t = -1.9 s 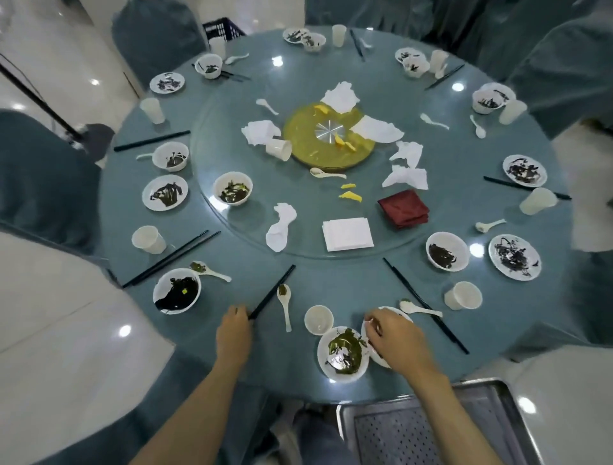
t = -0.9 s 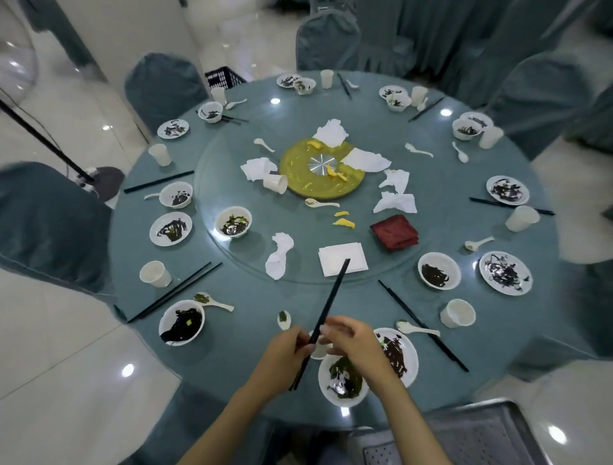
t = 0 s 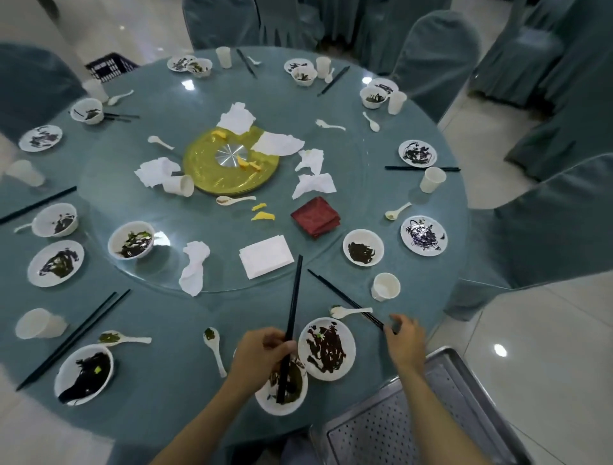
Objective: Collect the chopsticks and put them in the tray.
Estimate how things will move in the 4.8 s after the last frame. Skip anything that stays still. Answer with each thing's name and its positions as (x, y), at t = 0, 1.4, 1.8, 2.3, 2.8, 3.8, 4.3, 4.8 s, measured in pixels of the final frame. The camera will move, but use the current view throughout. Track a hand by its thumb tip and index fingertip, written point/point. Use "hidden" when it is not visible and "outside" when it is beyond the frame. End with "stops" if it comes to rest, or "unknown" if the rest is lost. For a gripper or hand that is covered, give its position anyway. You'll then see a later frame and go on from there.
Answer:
black chopsticks bunch: (290, 329) (287, 340) (281, 353) (240, 422) outside outside outside outside
pair of black chopsticks: (351, 302) (378, 303) (345, 301) (266, 404) hidden hidden hidden hidden
left hand: (294, 345)/(290, 342) (290, 361)/(285, 357) (288, 370)/(285, 361) (256, 443)/(257, 432) outside outside outside outside
right hand: (387, 329)/(391, 322) (406, 344)/(409, 344) (370, 351)/(374, 361) outside outside outside outside outside

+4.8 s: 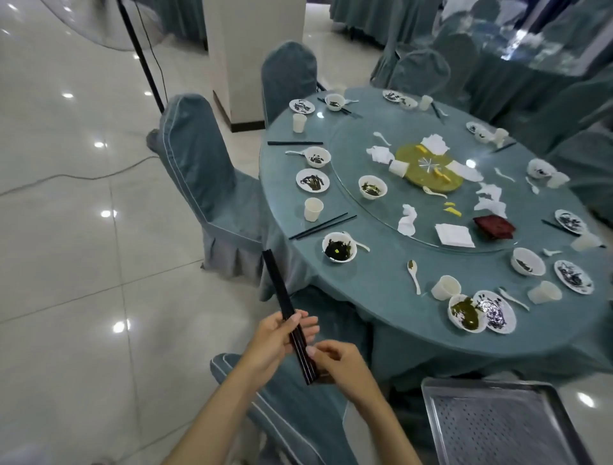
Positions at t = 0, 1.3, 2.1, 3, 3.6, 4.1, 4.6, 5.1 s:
black chopsticks bunch: (290, 316) (242, 192) (269, 177) (269, 153) (259, 132) (242, 113) (227, 95) (218, 74)
pair of black chopsticks: (323, 226) (323, 226) (323, 223) (327, 217) (267, 136) hidden hidden hidden
left hand: (297, 317)/(304, 318) (244, 194)/(249, 198) (271, 181)/(273, 185) (271, 156)/(273, 158) (260, 132)/(266, 137) (243, 112)/(247, 116) (226, 95)/(231, 99) (217, 75)/(222, 78)
right hand: (309, 350)/(308, 358) (293, 235)/(294, 238) (304, 225)/(307, 234) (308, 220)/(303, 225) (252, 142)/(253, 149) (236, 129)/(237, 130) (215, 108)/(218, 112) (219, 97)/(216, 101)

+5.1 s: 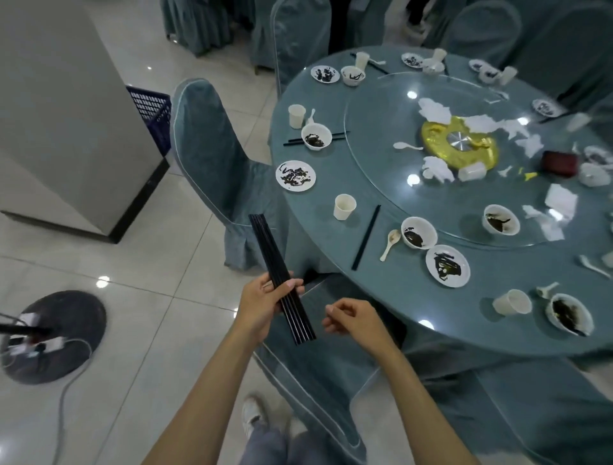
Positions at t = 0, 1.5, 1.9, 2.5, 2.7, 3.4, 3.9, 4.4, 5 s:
black chopsticks bunch: (282, 278) (254, 199) (248, 167) (257, 130) (252, 116) (229, 58) (243, 60) (257, 75) (262, 71)
pair of black chopsticks: (366, 237) (365, 232) (315, 167) hidden hidden hidden hidden hidden hidden
left hand: (294, 283)/(291, 276) (259, 201)/(265, 201) (251, 169)/(256, 168) (262, 124)/(266, 130) (263, 110)/(259, 115) (242, 62)/(229, 60) (252, 66)/(241, 65) (263, 83)/(255, 79) (267, 77)/(261, 75)
right hand: (329, 308)/(328, 317) (350, 255)/(349, 264) (292, 194)/(288, 202) (255, 158)/(260, 160) (250, 139)/(254, 143) (243, 69)/(238, 68) (274, 126)/(278, 134) (296, 140)/(292, 146) (293, 138)/(293, 146)

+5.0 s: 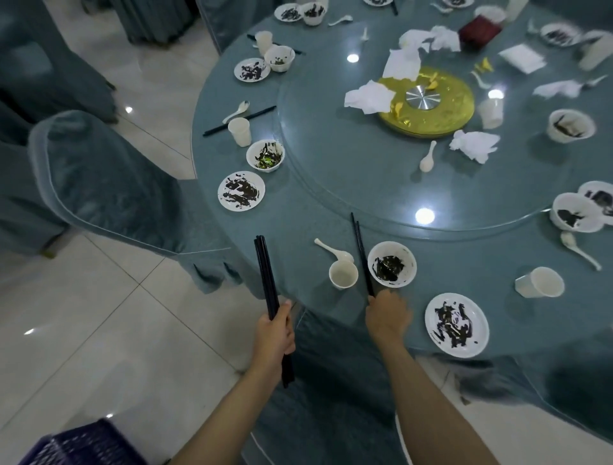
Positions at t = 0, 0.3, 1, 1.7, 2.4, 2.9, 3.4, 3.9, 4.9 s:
black chopsticks bunch: (274, 311) (252, 301) (142, 267) (132, 186) (92, 108) (64, 88) (78, 63) (92, 51) (154, 45)
pair of black chopsticks: (363, 257) (364, 267) (179, 254) (143, 182) hidden hidden hidden hidden hidden
left hand: (290, 305)/(289, 318) (274, 290)/(272, 312) (154, 256)/(178, 263) (144, 176)/(163, 180) (99, 95)/(96, 106) (76, 77)/(55, 90) (92, 58)/(83, 71) (102, 59)/(81, 56) (165, 53)/(148, 49)
right hand: (373, 298)/(382, 302) (371, 314)/(378, 319) (182, 299)/(180, 314) (151, 211)/(151, 215) (117, 129)/(114, 146) (100, 103)/(94, 109) (114, 114)/(111, 114) (139, 120)/(141, 120) (220, 131)/(216, 140)

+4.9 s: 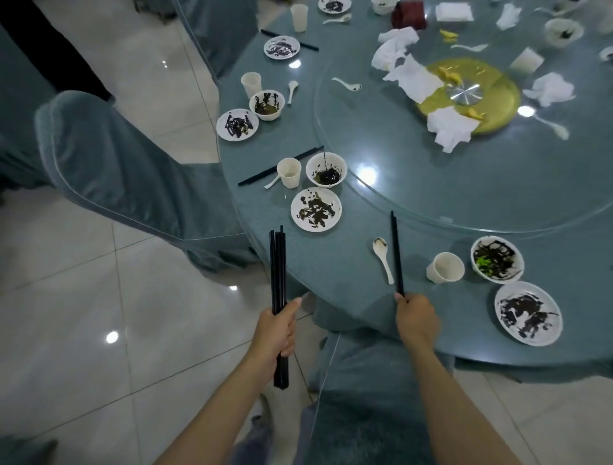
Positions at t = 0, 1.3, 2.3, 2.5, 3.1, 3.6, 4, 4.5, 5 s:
black chopsticks bunch: (280, 308) (157, 210) (176, 125) (171, 121) (169, 115) (165, 116) (159, 118) (181, 122) (176, 122)
pair of black chopsticks: (397, 257) (177, 217) hidden hidden hidden hidden hidden hidden hidden
pair of black chopsticks: (281, 166) (281, 166) (281, 166) (281, 166) (275, 160) (272, 159) (268, 158) (244, 128) (189, 122)
left hand: (301, 301)/(287, 322) (170, 205)/(186, 204) (191, 112)/(185, 130) (187, 108)/(178, 125) (186, 108)/(171, 118) (183, 110)/(171, 118) (177, 112)/(165, 121) (197, 117)/(201, 124) (190, 111)/(201, 115)
right hand: (399, 295)/(401, 307) (174, 250)/(179, 264) (213, 163)/(211, 177) (248, 170)/(251, 182) (257, 176)/(251, 185) (254, 174)/(251, 185) (252, 175)/(247, 182) (223, 144)/(220, 146) (182, 147)/(184, 155)

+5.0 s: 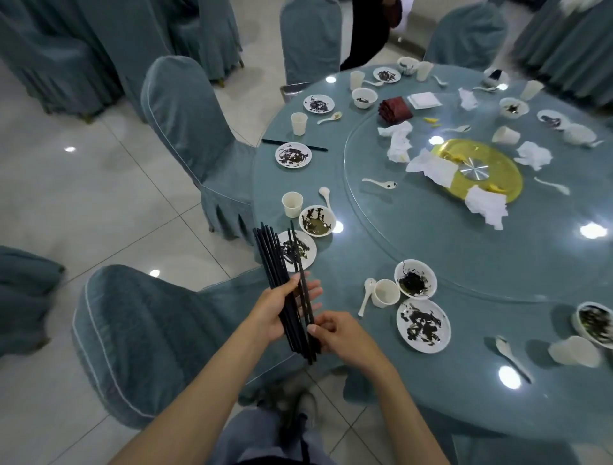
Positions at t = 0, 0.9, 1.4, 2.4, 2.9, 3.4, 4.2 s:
black chopsticks bunch: (285, 294) (128, 262) (100, 225) (140, 124) (157, 87) (208, 82) (223, 75)
pair of black chopsticks: (295, 146) (295, 146) (295, 146) (295, 146) (295, 146) (295, 146) (276, 131)
left hand: (300, 278)/(311, 278) (141, 235)/(133, 259) (122, 213)/(98, 230) (152, 124)/(142, 131) (168, 88)/(154, 93) (217, 83)/(205, 88) (225, 75)/(224, 81)
right hand: (311, 326)/(313, 333) (160, 282)/(153, 300) (149, 238)/(139, 235) (185, 175)/(187, 179) (201, 140)/(204, 143) (262, 132)/(265, 145) (252, 123)/(240, 115)

